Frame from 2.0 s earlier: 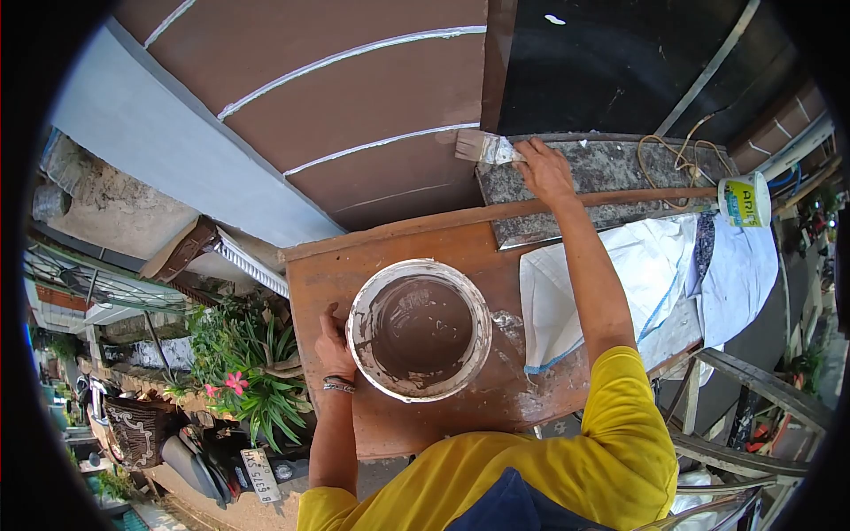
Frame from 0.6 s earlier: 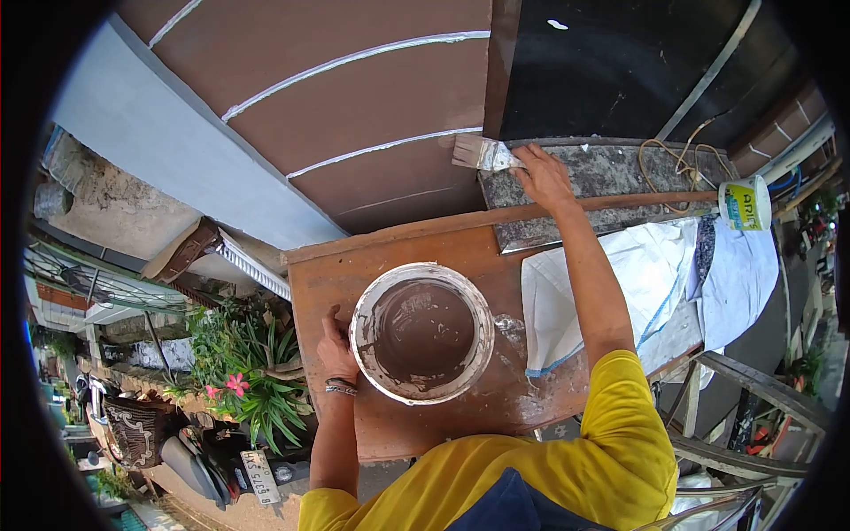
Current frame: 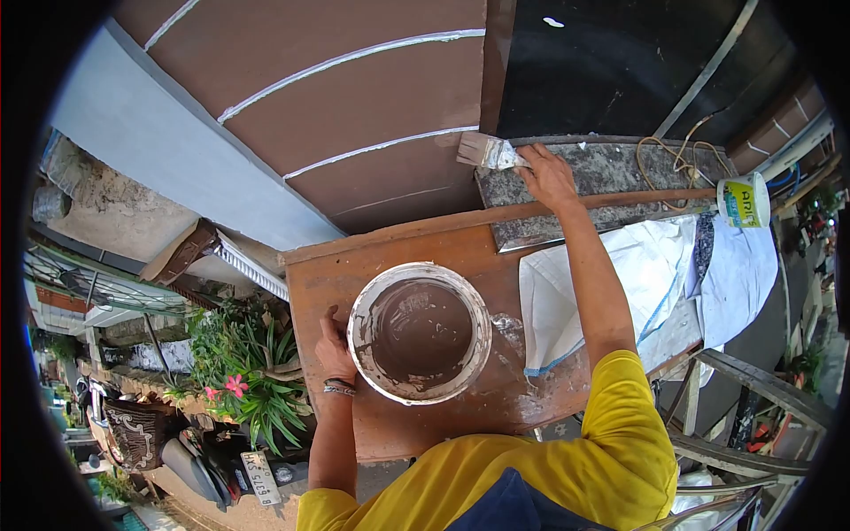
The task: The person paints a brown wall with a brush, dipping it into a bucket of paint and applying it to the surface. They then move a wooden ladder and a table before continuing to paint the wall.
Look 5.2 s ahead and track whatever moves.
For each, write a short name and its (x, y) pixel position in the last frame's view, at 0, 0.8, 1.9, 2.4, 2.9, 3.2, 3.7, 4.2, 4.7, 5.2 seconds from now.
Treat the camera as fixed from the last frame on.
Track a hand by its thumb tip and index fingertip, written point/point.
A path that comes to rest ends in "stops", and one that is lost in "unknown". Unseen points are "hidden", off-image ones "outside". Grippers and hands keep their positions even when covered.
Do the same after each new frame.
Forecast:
paint-stained flat paintbrush: (497, 154) (515, 165) (503, 169) (503, 167) (500, 169) (500, 170) (471, 185) (407, 172) (406, 163) (414, 162)
right hand: (520, 168)/(521, 154) (536, 181)/(540, 166) (509, 182)/(490, 188) (509, 179)/(491, 187) (506, 182)/(488, 190) (507, 182)/(486, 189) (483, 205)/(486, 193) (434, 179)/(427, 164) (433, 169)/(426, 156) (441, 170)/(437, 157)

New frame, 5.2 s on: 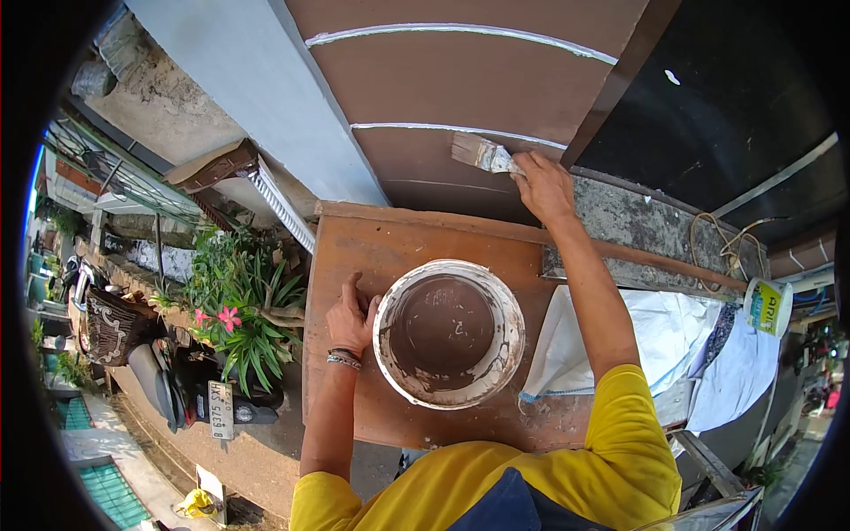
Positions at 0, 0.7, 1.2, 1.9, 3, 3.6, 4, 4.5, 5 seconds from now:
paint-stained flat paintbrush: (494, 158) (498, 168) (452, 156) (430, 158) (465, 156) (473, 156) (479, 157) (486, 158) (494, 159)
right hand: (517, 176)/(518, 161) (521, 185)/(522, 169) (478, 173)/(478, 160) (455, 173)/(455, 158) (490, 171)/(488, 156) (499, 173)/(497, 159) (503, 175)/(504, 162) (509, 178)/(510, 163) (516, 181)/(518, 165)

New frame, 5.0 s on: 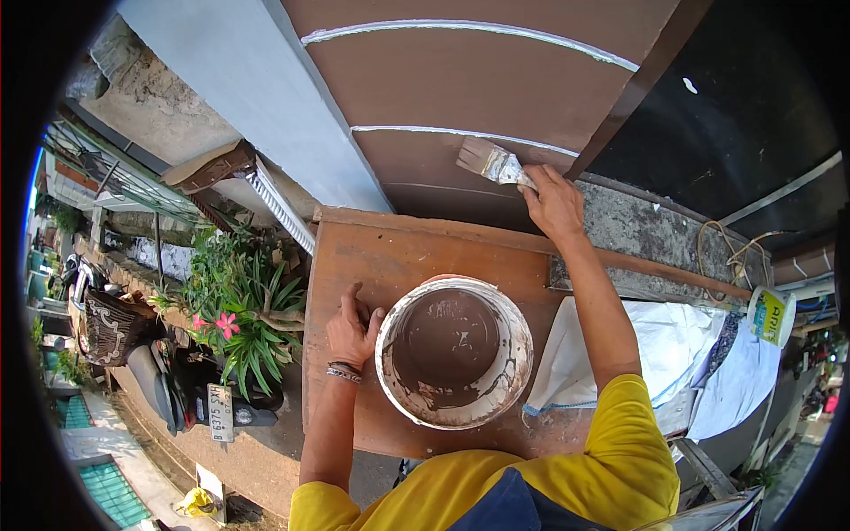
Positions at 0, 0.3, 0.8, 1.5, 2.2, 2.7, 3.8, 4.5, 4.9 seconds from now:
paint-stained flat paintbrush: (502, 166) (506, 167) (512, 169) (462, 166) (446, 157) (459, 158) (516, 168) (552, 180) (550, 196)
right hand: (525, 190)/(527, 172) (527, 191)/(531, 173) (533, 192)/(537, 176) (488, 186)/(489, 170) (472, 175)/(472, 160) (485, 177)/(487, 164) (538, 191)/(540, 174) (573, 202)/(577, 185) (570, 218)/(576, 199)

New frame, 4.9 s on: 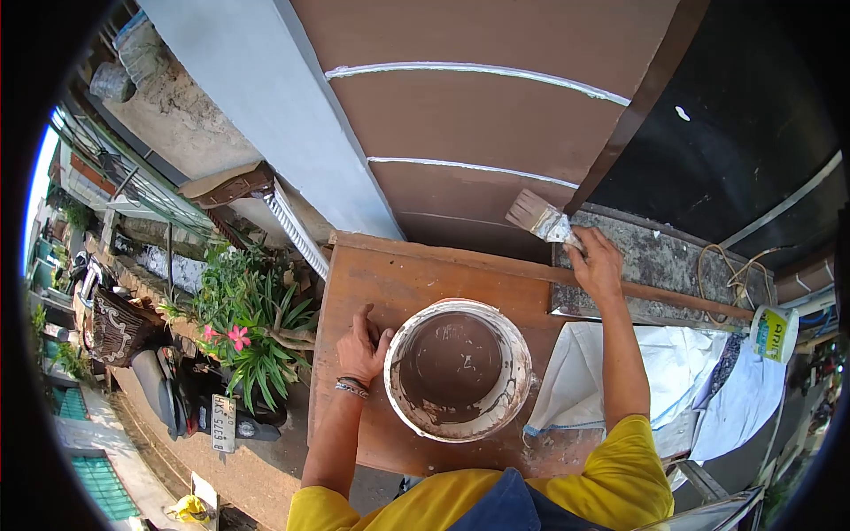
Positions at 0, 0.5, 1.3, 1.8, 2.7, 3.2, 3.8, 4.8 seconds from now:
paint-stained flat paintbrush: (551, 226) (572, 202) (629, 143) (638, 145) (630, 148) (633, 146) (627, 145) (645, 155)
right hand: (570, 246)/(576, 228) (584, 233)/(597, 214) (651, 170)/(657, 150) (658, 174)/(663, 153) (652, 177)/(657, 157) (656, 175)/(658, 157) (649, 176)/(654, 157) (662, 184)/(666, 167)

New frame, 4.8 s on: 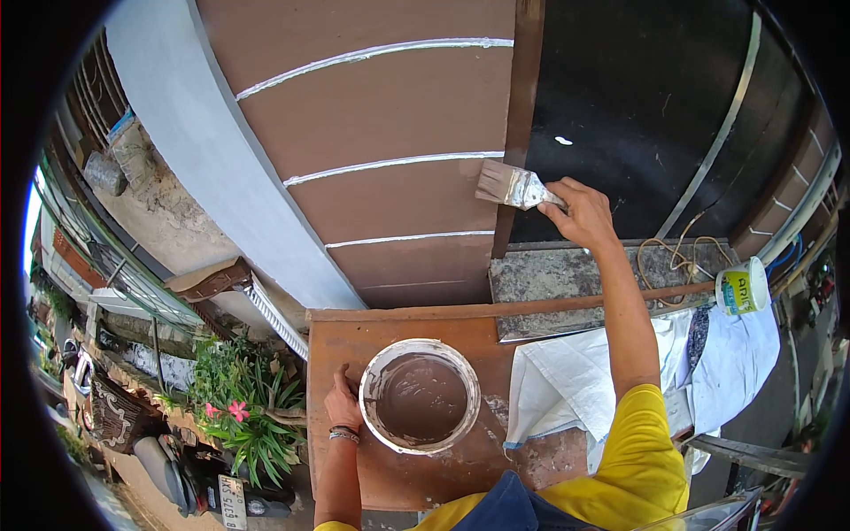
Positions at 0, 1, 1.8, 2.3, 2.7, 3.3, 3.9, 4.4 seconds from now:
paint-stained flat paintbrush: (525, 190) (506, 184) (522, 185) (554, 277) (451, 261) (304, 161) stops
left hand: (366, 382)/(343, 365) (366, 382)/(343, 364) (367, 381)/(343, 365) (365, 384)/(345, 368) (341, 357)/(331, 348) (325, 334)/(314, 325) stops
right hand: (544, 207)/(547, 192) (529, 200)/(532, 184) (545, 201)/(549, 186) (562, 297)/(564, 289) (461, 284)/(462, 288) (310, 166)/(330, 155) stops

